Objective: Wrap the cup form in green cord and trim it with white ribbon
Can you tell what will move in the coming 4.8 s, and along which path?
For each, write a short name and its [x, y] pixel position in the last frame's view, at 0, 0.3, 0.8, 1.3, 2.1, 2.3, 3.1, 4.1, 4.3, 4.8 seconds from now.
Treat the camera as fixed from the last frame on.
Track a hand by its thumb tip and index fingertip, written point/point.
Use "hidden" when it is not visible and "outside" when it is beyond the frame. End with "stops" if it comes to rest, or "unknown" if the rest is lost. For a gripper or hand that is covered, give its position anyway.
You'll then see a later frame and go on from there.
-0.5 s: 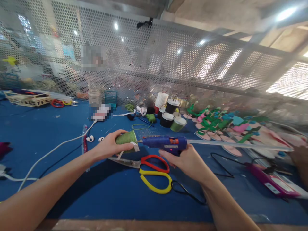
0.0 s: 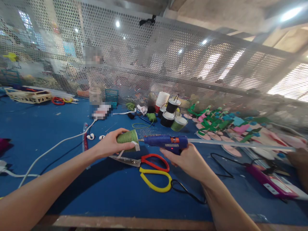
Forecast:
green cord-wrapped cup with white ribbon: [128, 137] [129, 140] [130, 143] [128, 139] [127, 138] [128, 140] [127, 139] [130, 143] stops
left hand: [135, 144]/[131, 136] [137, 148]/[133, 137] [137, 152]/[135, 137] [136, 147]/[134, 137] [135, 145]/[133, 137] [135, 148]/[133, 137] [134, 146]/[132, 137] [136, 153]/[135, 135] stops
right hand: [161, 148]/[160, 151] [161, 148]/[164, 154] [161, 146]/[165, 154] [160, 149]/[171, 160] [161, 151]/[173, 161] [160, 148]/[166, 157] [161, 151]/[173, 161] [161, 148]/[168, 159] [162, 147]/[167, 157] [162, 148]/[166, 157]

